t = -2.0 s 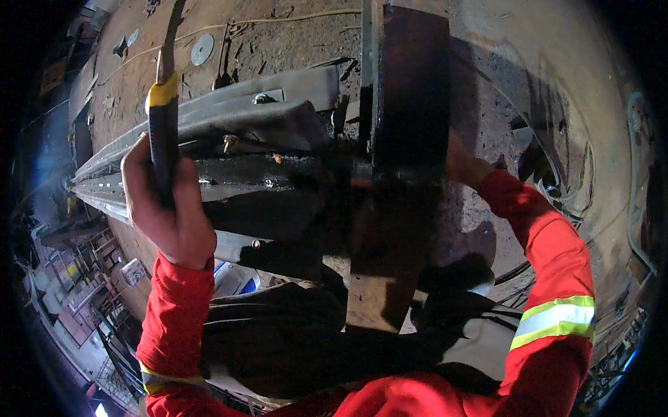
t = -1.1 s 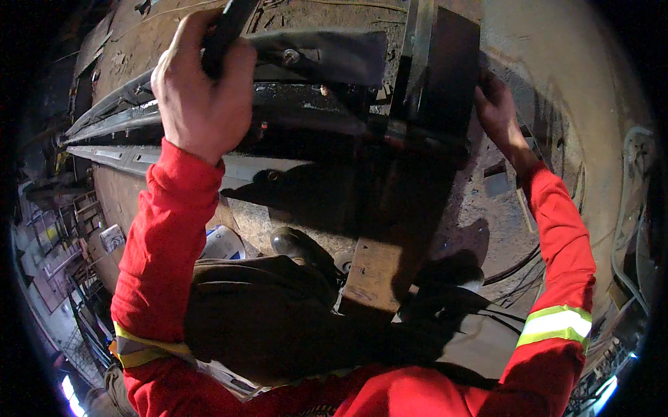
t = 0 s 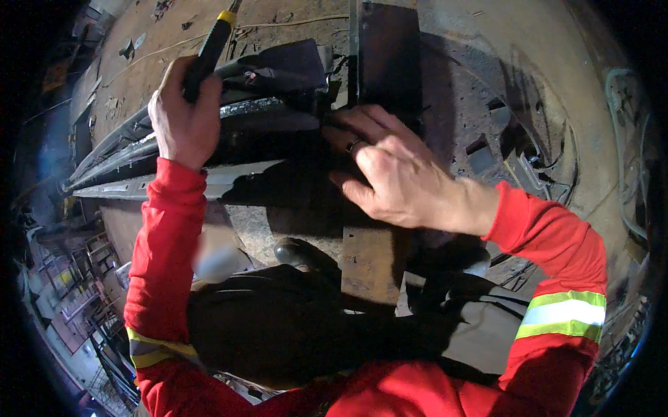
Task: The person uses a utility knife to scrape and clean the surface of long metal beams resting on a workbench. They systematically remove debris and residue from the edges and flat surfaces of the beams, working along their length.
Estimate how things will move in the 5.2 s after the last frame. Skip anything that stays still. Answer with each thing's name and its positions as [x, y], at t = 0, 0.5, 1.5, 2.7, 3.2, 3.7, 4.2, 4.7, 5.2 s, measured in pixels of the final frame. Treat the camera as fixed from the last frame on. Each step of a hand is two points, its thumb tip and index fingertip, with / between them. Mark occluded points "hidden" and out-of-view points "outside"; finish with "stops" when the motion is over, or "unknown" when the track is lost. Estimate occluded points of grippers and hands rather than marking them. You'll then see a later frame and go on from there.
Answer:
black and yellow utility knife: [214, 44] [222, 43] [227, 55] [230, 52] [228, 53] [230, 54] [223, 59] [228, 54] [232, 52]
left hand: [211, 73]/[202, 65] [217, 73]/[207, 63] [217, 89]/[207, 75] [222, 88]/[211, 76] [223, 89]/[211, 76] [226, 87]/[213, 76] [219, 88]/[209, 75] [220, 86]/[210, 74] [229, 86]/[214, 75]
right hand: [345, 176]/[337, 134] [343, 177]/[333, 143] [353, 101]/[347, 79] [312, 2]/[313, 5] [284, 25]/[300, 32] [291, 18]/[302, 31] [340, 30]/[339, 26] [330, 72]/[335, 30] [340, 66]/[342, 48]

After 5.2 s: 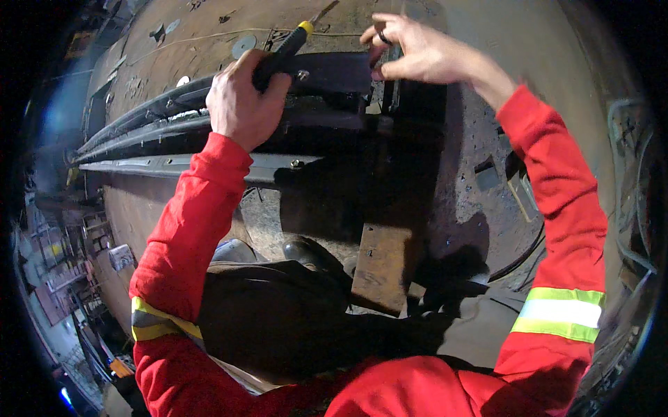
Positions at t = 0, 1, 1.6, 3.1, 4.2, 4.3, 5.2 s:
black and yellow utility knife: [289, 46] [298, 46] [302, 46] [317, 19] [317, 19] [318, 18] [305, 13]
long metal beam assembly with bolted rubber strips: [261, 130] [261, 130] [181, 133] [177, 141] [171, 140] stops
left hand: [282, 75]/[267, 63] [293, 71]/[278, 56] [304, 72]/[281, 54] [312, 37]/[300, 39] [311, 37]/[300, 39] [310, 38]/[302, 37] [308, 33]/[287, 34]
right hand: [379, 76]/[381, 62] [371, 132]/[383, 113] [376, 122]/[389, 111] [328, 112]/[328, 60] [324, 111]/[328, 60] [326, 110]/[329, 59] [309, 109]/[331, 35]

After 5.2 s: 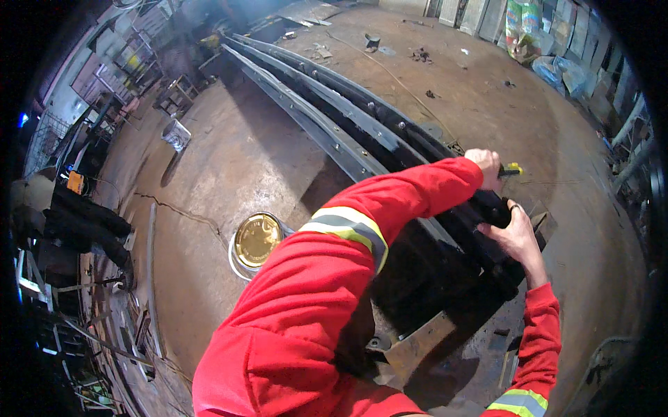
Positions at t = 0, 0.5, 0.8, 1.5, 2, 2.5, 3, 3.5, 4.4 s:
black and yellow utility knife: [506, 170] [507, 180] [506, 180] [486, 209] [457, 247] [448, 199] [481, 183] [475, 194] [425, 223]
long metal beam assembly with bolted rubber strips: [363, 133] [363, 135] [366, 133] [374, 131] [376, 139] [361, 129] [362, 125] [360, 126] [374, 133]
left hand: [498, 182]/[487, 169] [492, 191]/[486, 176] [493, 191]/[487, 176] [465, 219]/[468, 199] [429, 249]/[446, 223] [430, 213]/[435, 191] [459, 188]/[457, 174] [451, 201]/[450, 182] [426, 207]/[433, 193]
right hand: [482, 228]/[513, 200] [480, 233]/[512, 205] [479, 234]/[509, 213] [459, 251]/[490, 221] [450, 277]/[460, 260] [454, 260]/[489, 208] [478, 224]/[494, 201] [477, 229]/[504, 197] [462, 250]/[488, 215]

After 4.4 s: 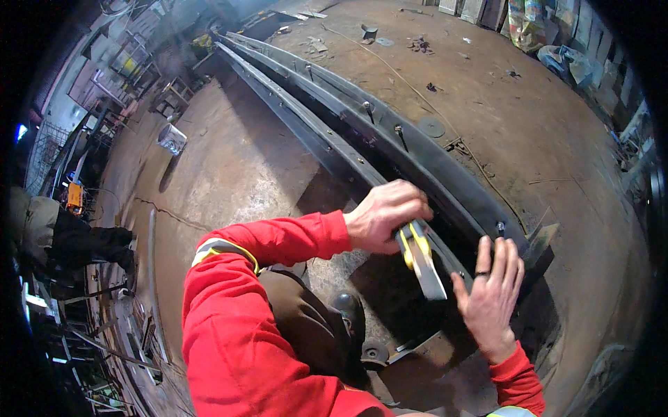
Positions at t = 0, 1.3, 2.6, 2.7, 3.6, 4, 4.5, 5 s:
black and yellow utility knife: [417, 250] [452, 162] [406, 187] [408, 186] [413, 171] [395, 132] [426, 135] [465, 190]
long metal beam assembly with bolted rubber strips: [360, 146] [375, 148] [380, 149] [380, 150] [363, 143] [359, 137] stops
left hand: [419, 231]/[427, 217] [455, 182]/[444, 173] [420, 198]/[431, 191] [421, 194]/[431, 188] [415, 165]/[426, 169] [397, 130]/[404, 148] [438, 136]/[435, 136] [475, 202]/[473, 167]
right hand: [459, 275]/[490, 239] [484, 223]/[503, 193] [439, 242]/[452, 209] [439, 242]/[454, 210] [431, 248]/[446, 215] [438, 245]/[455, 214] [440, 263]/[459, 227] [442, 267]/[455, 238]

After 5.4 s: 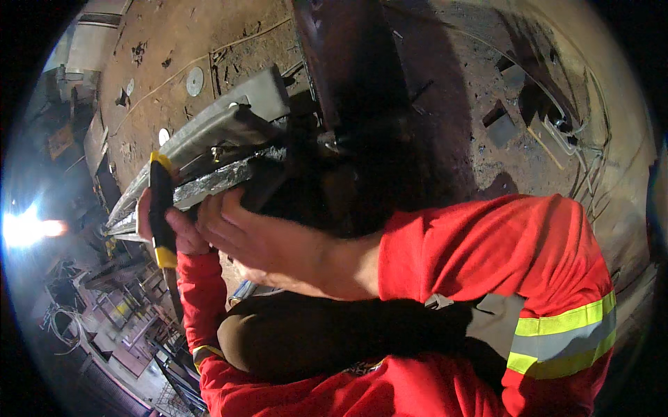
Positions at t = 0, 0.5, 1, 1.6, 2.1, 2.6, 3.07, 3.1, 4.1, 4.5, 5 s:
black and yellow utility knife: [163, 219] [159, 123] [165, 77] [191, 62] [224, 52] [197, 58] [190, 163] [193, 173] [194, 72] [194, 71] [193, 77]
long metal beam assembly with bolted rubber strips: [198, 182] [200, 185] [208, 146] [208, 146] [189, 157] [186, 173] [177, 189] [178, 191] [178, 176] stops
left hand: [167, 218]/[146, 193] [169, 121]/[162, 106] [176, 71]/[166, 58] [206, 77]/[196, 69] [238, 67]/[226, 64] [213, 72]/[205, 69] [179, 157]/[157, 150] [181, 165]/[158, 157] [205, 83]/[201, 76] stops
right hand: [249, 249]/[225, 221] [240, 214]/[204, 170] [232, 31]/[249, 19] outside [209, 105]/[256, 86] [224, 132]/[243, 79] [266, 195]/[202, 147] [272, 201]/[205, 157] [246, 184]/[189, 124] [252, 173]/[218, 122] [253, 178]/[225, 132]

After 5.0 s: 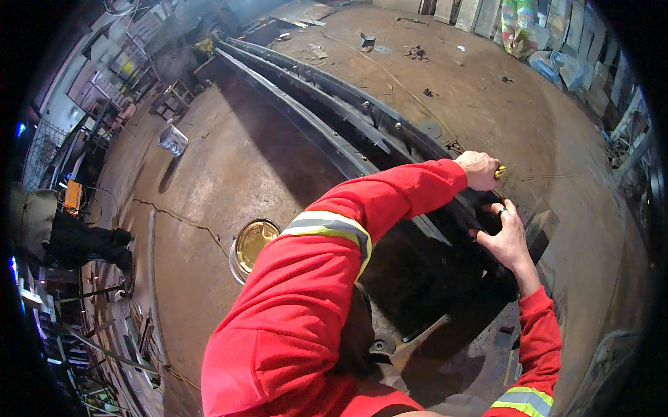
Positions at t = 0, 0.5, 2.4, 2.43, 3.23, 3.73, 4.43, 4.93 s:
black and yellow utility knife: [499, 172] [490, 182] [482, 176] [482, 176] [440, 216] [455, 164] [466, 189] [424, 219]
long metal beam assembly with bolted rubber strips: [357, 133] [356, 137] [361, 136] [362, 138] [360, 152] [360, 147] [363, 142] [369, 145]
left hand: [498, 183]/[492, 172] [498, 189]/[494, 171] [486, 185]/[489, 166] [486, 186]/[490, 167] [443, 225]/[458, 201] [464, 172]/[475, 146] [472, 201]/[481, 174] [427, 228]/[439, 206]
right hand: [476, 235]/[490, 209] [474, 235]/[493, 213] [489, 218]/[503, 194] [490, 217]/[503, 193] [467, 243]/[498, 198] [473, 249]/[498, 207] [491, 233]/[505, 193] [462, 263]/[495, 204]

